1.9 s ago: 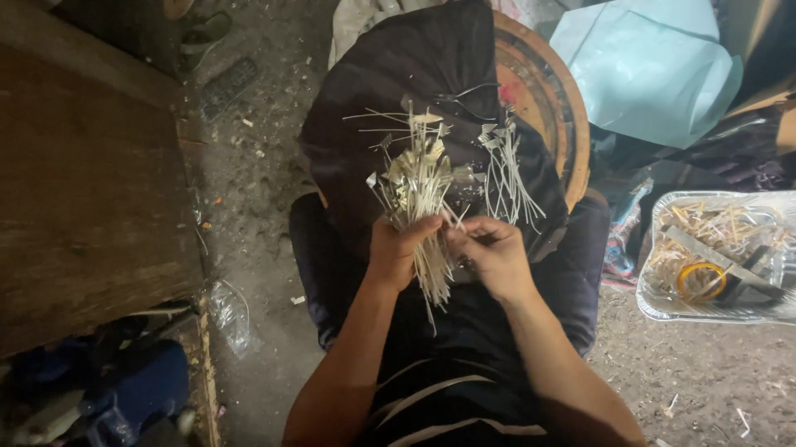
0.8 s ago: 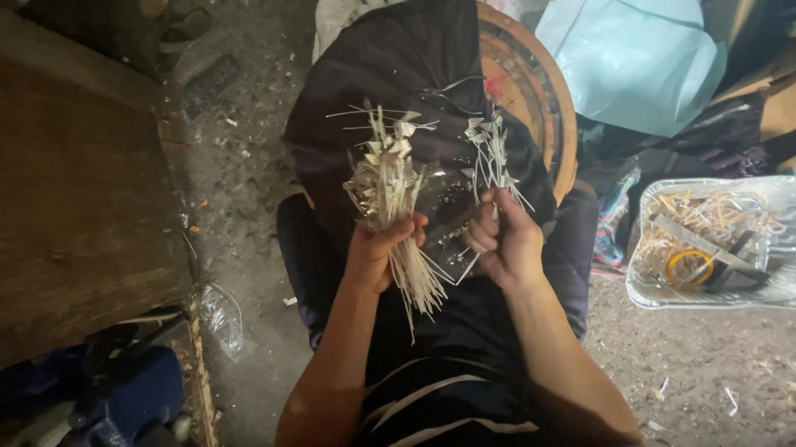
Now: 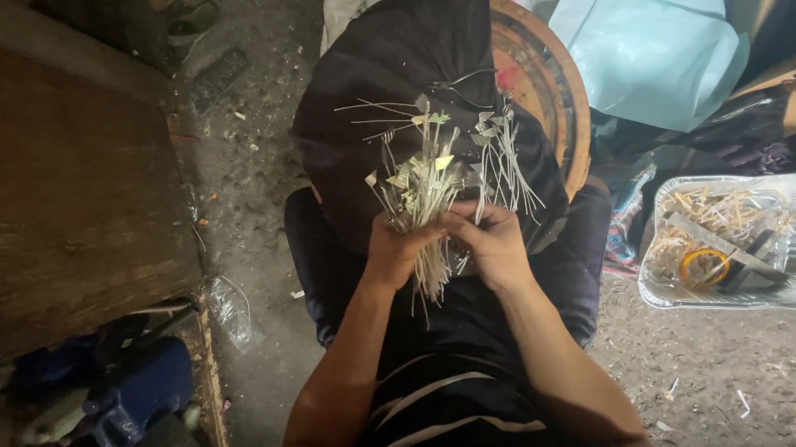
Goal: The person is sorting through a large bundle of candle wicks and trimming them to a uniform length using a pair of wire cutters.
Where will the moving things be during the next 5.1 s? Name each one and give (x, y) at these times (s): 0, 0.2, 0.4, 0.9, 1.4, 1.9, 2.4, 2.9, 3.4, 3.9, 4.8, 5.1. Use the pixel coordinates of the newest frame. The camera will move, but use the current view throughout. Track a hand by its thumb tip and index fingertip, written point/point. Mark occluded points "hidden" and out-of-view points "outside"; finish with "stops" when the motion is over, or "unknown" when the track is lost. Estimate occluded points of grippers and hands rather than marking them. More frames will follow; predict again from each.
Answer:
large bundle of candle wicks: (423, 209) (419, 207) (391, 201) (378, 202) (411, 203) (421, 206) (373, 201) (453, 193) (373, 172) (380, 178) (381, 200) (363, 197)
few white candle wicks: (480, 205) (480, 200) (497, 193) (531, 197) hidden hidden hidden hidden hidden hidden hidden hidden
few white candle wicks: hidden hidden hidden hidden hidden (467, 190) (508, 198) (537, 198) (489, 176) (513, 180) (628, 138) (606, 134)
left hand: (450, 224)/(440, 199) (447, 217)/(436, 207) (415, 209)/(410, 204) (402, 208)/(402, 205) (437, 219)/(432, 203) (444, 220)/(439, 207) (402, 203)/(391, 200) (483, 212)/(474, 206) (478, 227)/(471, 204) (394, 244)/(392, 226) (414, 222)/(401, 217) (396, 212)/(387, 209)
right hand: (440, 218)/(443, 208) (441, 212)/(444, 211) (481, 192)/(475, 197) (523, 183)/(509, 183) (472, 216)/(479, 203) (443, 215)/(446, 214) (516, 187)/(512, 190) (489, 218)/(502, 189) (462, 201)/(451, 207) (490, 202)/(481, 205) (577, 153)/(581, 165) (561, 166)/(575, 177)

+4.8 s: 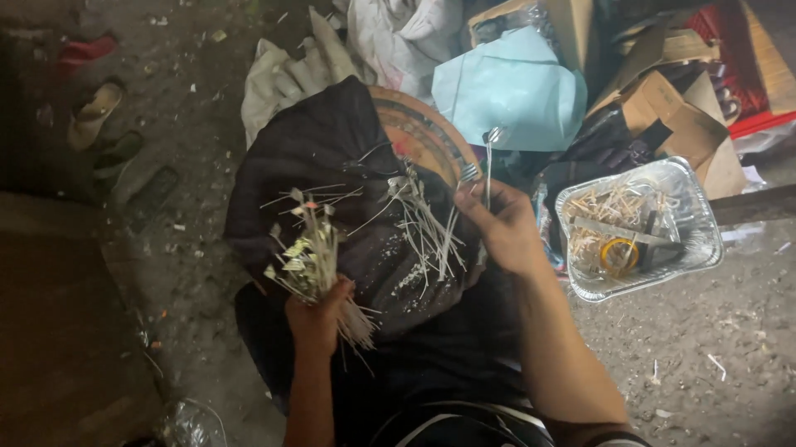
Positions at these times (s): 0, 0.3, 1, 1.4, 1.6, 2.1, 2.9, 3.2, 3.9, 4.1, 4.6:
large bundle of candle wicks: (318, 271) (300, 272) (332, 267) (296, 275) (292, 280) (299, 271) (342, 268) (327, 271) (351, 272) (342, 271) (339, 268)
few white candle wicks: (485, 174) (468, 175) hidden hidden hidden hidden hidden hidden hidden hidden hidden
left hand: (353, 282)/(341, 280) (333, 277)/(326, 277) (364, 273)/(356, 272) (329, 276)/(317, 267) (324, 288)/(313, 283) (332, 277)/(325, 276) (366, 277)/(366, 269) (351, 276)/(354, 275) (380, 282)/(376, 273) (373, 276)/(373, 273) (369, 270)/(358, 271)
right hand: (453, 194)/(461, 201) (444, 207)/(459, 212) (392, 264)/(404, 253) (378, 245)/(384, 238) (363, 229)/(374, 228) (459, 218)/(470, 212) (373, 283)/(375, 272) (488, 189)/(499, 202) (371, 278)/(394, 213) (390, 266)/(411, 217) (382, 265)/(396, 227)

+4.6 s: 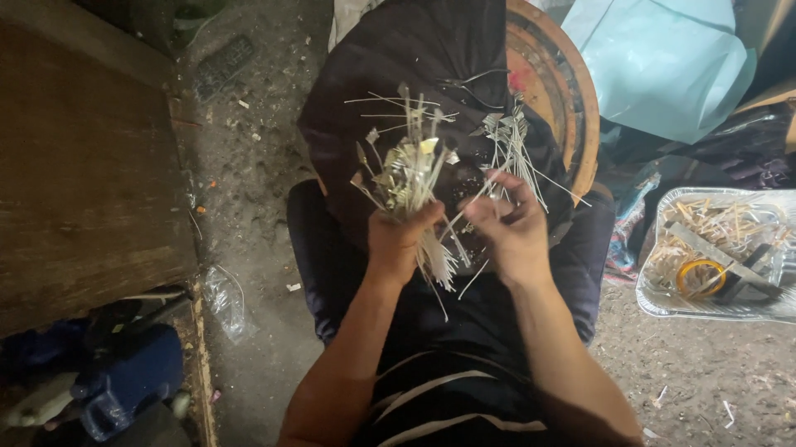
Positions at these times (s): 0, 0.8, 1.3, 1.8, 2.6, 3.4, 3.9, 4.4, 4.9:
large bundle of candle wicks: (413, 196) (414, 195) (426, 210) (387, 195) (418, 200) (425, 206) (366, 194) (344, 191) (345, 191)
few white candle wicks: (479, 202) (473, 211) (544, 155) (578, 163) hidden hidden hidden hidden hidden
small bunch of candle wicks: hidden hidden hidden hidden hidden (488, 190) (510, 190) (526, 197) (516, 196)
left hand: (446, 209)/(429, 206) (442, 211)/(435, 210) (441, 232)/(437, 225) (408, 212)/(405, 202) (436, 227)/(434, 215) (445, 216)/(431, 193) (378, 180)/(376, 186) (349, 187)/(356, 187) (351, 186)/(354, 187)
right hand: (466, 208)/(491, 172) (442, 231)/(448, 195) (526, 153)/(538, 151) (554, 151)/(572, 161) (454, 212)/(458, 196) (458, 206)/(464, 205) (517, 187)/(521, 191) (523, 185)/(517, 191) (513, 201)/(513, 182)

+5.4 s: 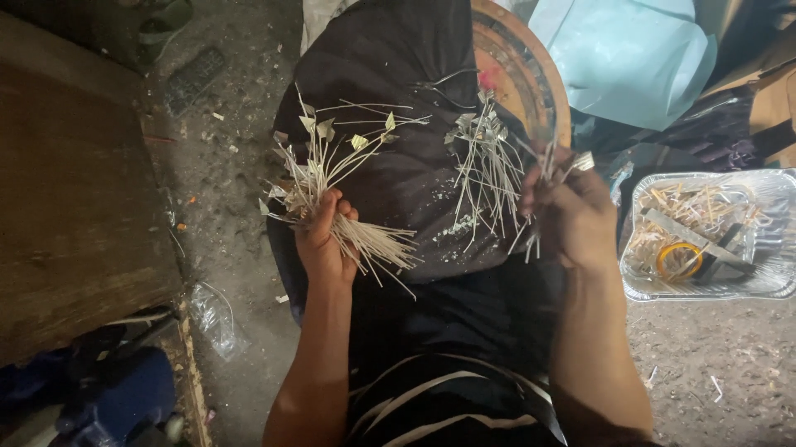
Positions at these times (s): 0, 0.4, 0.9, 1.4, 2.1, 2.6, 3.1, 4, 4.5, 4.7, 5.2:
large bundle of candle wicks: (323, 201) (359, 204) (408, 211) (415, 218) (408, 225) (351, 208) (361, 210) (380, 213) (362, 208) (374, 214) (413, 220)
small bunch of candle wicks: hidden hidden (451, 186) (462, 188) (522, 180) (548, 181) (538, 184) (591, 157) hidden hidden hidden
left hand: (333, 196)/(330, 197) (378, 204)/(366, 203) (438, 224)/(425, 212) (445, 223)/(435, 218) (436, 226)/(424, 218) (373, 203)/(354, 203) (379, 206)/(365, 205) (408, 210)/(390, 207) (388, 207)/(376, 210) (389, 210)/(391, 219) (426, 218)/(436, 228)
right hand: (533, 192)/(535, 151) (513, 194)/(552, 166) (434, 205)/(431, 202) (456, 195)/(455, 198) (545, 165)/(534, 176) (582, 162)/(570, 170) (547, 165)/(541, 173) (575, 145)/(561, 161) (496, 174)/(537, 135) (470, 209)/(490, 187) (427, 226)/(426, 209)

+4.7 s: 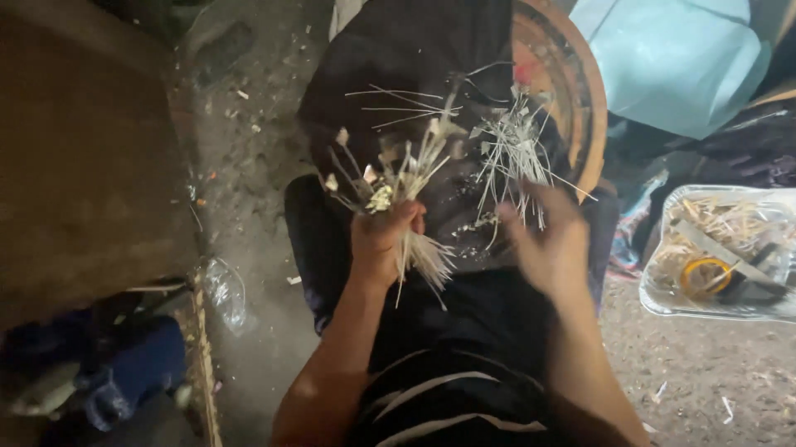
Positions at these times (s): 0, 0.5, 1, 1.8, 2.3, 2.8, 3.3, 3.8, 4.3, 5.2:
large bundle of candle wicks: (398, 204) (438, 212) (429, 213) (418, 202) (390, 203) (364, 199) (392, 205) (405, 203) (382, 197) (427, 207)
few white candle wicks: hidden hidden hidden (479, 190) (499, 180) (532, 197) (514, 210) (576, 184) hidden hidden
left hand: (414, 201)/(414, 209) (452, 211)/(460, 223) (457, 223)/(449, 206) (442, 208)/(438, 201) (400, 186)/(409, 195) (368, 189)/(375, 185) (403, 192)/(410, 197) (424, 196)/(422, 200) (401, 191)/(399, 198) (455, 210)/(454, 214)
right hand: (498, 206)/(521, 185) (453, 220)/(453, 202) (454, 217)/(458, 213) (471, 201)/(475, 210) (505, 186)/(503, 185) (534, 190)/(522, 175) (512, 200)/(505, 185) (581, 181)/(552, 193) (526, 189)/(566, 164) (460, 218)/(459, 193)

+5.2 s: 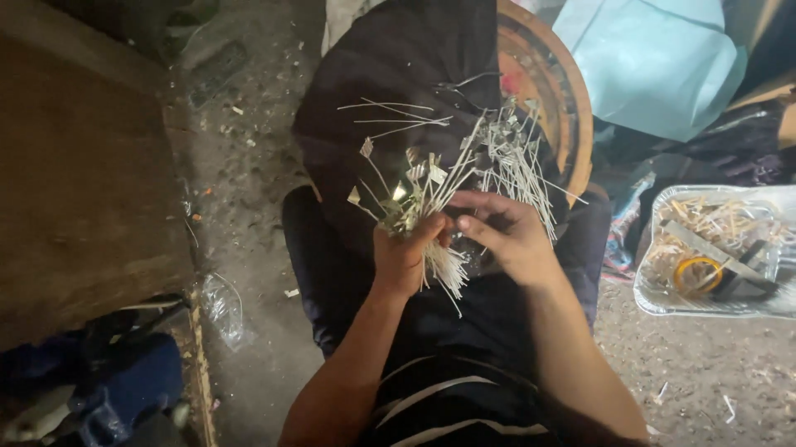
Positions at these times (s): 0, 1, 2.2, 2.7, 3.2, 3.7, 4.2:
large bundle of candle wicks: (418, 214) (425, 226) (359, 218) (363, 220) (413, 221) (415, 224) (347, 216)
small bunch of candle wicks: hidden (476, 189) (586, 166) (586, 169) (498, 197) (493, 200) (527, 214)
left hand: (446, 215)/(445, 220) (463, 228)/(460, 222) (382, 206)/(375, 204) (389, 211)/(380, 205) (455, 231)/(425, 205) (457, 223)/(438, 209) (370, 199)/(355, 188)
right hand: (451, 223)/(449, 199) (452, 203)/(461, 222) (584, 153)/(593, 175) (567, 166)/(576, 191) (498, 198)/(514, 212) (484, 202)/(496, 217) (506, 234)/(526, 244)

